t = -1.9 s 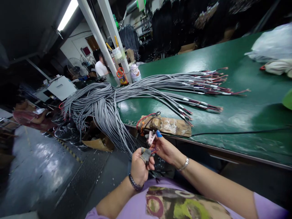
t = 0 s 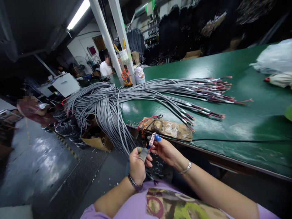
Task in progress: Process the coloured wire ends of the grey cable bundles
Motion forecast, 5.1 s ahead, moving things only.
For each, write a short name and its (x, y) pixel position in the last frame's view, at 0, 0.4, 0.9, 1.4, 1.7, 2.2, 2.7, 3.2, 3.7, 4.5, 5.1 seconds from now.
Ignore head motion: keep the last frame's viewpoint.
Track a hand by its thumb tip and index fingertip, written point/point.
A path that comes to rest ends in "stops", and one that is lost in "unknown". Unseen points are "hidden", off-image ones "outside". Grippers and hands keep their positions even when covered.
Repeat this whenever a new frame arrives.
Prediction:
grey cable bunch with fanned coloured wires: (143, 155) (143, 154) (144, 155) (145, 158) (148, 161) (146, 160) (144, 158) (144, 158) (145, 155) stops
left hand: (146, 148)/(146, 153) (145, 147)/(146, 153) (147, 149)/(148, 155) (147, 153)/(148, 158) (156, 159)/(153, 163) (151, 156)/(151, 159) (148, 154)/(148, 158) (147, 154)/(147, 159) (150, 151)/(147, 156) (152, 152)/(150, 157) (152, 152)/(150, 156)
right hand: (154, 136)/(151, 140) (158, 135)/(152, 142) (156, 134)/(151, 138) (153, 152)/(151, 155) (151, 154)/(153, 157) (150, 153)/(153, 155) (153, 150)/(154, 154) (150, 153)/(153, 156) (154, 137)/(152, 143) (156, 134)/(151, 138) (157, 133)/(151, 139)

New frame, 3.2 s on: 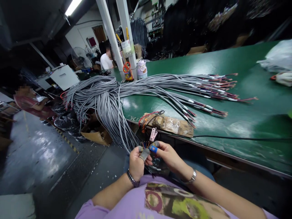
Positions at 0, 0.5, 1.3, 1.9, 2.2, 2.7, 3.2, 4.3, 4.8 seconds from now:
right hand: (151, 147)/(153, 150) (155, 132)/(153, 138) (157, 129)/(152, 133) (158, 128)/(152, 134) (157, 128)/(151, 133) (156, 129)/(150, 132) (157, 130)/(152, 134) (156, 130)/(153, 134) (155, 128)/(152, 132)

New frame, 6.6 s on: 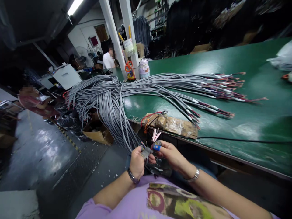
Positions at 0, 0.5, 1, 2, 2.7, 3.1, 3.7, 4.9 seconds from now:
left hand: (150, 149)/(150, 152) (151, 149)/(151, 153) (154, 152)/(154, 158) (154, 152)/(155, 158) (156, 155)/(154, 160) (152, 152)/(151, 157) (150, 148)/(151, 153) (154, 148)/(154, 153)
right hand: (153, 146)/(156, 150) (151, 148)/(155, 150) (154, 148)/(155, 150) (154, 149)/(156, 153) (150, 151)/(155, 154) (152, 151)/(153, 152) (161, 133)/(158, 140) (158, 132)/(155, 137)

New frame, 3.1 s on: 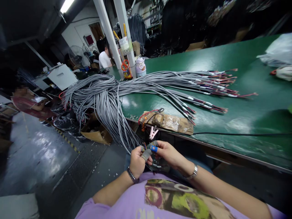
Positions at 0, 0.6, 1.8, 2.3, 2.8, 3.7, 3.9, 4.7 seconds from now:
grey cable bunch with fanned coloured wires: (145, 153) (144, 149) (146, 149) (146, 146) (146, 146) (145, 150) (144, 149) (146, 146)
left hand: (150, 149)/(149, 155) (148, 146)/(149, 150) (151, 145)/(151, 150) (151, 142)/(151, 146) (151, 142)/(151, 147) (150, 146)/(150, 151) (149, 145)/(149, 149) (152, 143)/(152, 147)
right hand: (149, 148)/(151, 149) (158, 130)/(155, 138) (155, 129)/(152, 134) (157, 127)/(151, 134) (158, 126)/(150, 134) (154, 145)/(156, 149) (158, 131)/(154, 137) (157, 127)/(152, 132)

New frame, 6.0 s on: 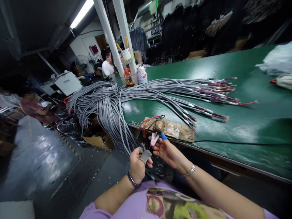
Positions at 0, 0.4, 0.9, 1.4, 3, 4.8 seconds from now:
grey cable bunch with fanned coloured wires: (145, 155) (145, 151) (146, 152) (146, 154) hidden (136, 159)
left hand: (148, 150)/(148, 156) (150, 146)/(149, 151) (151, 148)/(150, 154) (150, 150)/(149, 156) (154, 100)/(153, 95) (142, 117)/(142, 115)

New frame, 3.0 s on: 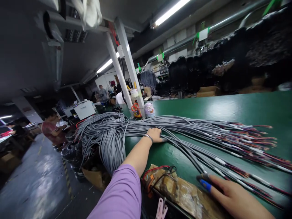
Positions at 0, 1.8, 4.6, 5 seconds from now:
grey cable bunch with red and black ends: (183, 150) (189, 165) (145, 193) (136, 184)
left hand: (162, 140)/(161, 134) (147, 162)/(147, 159) (153, 194)/(139, 159) (147, 196)/(134, 166)

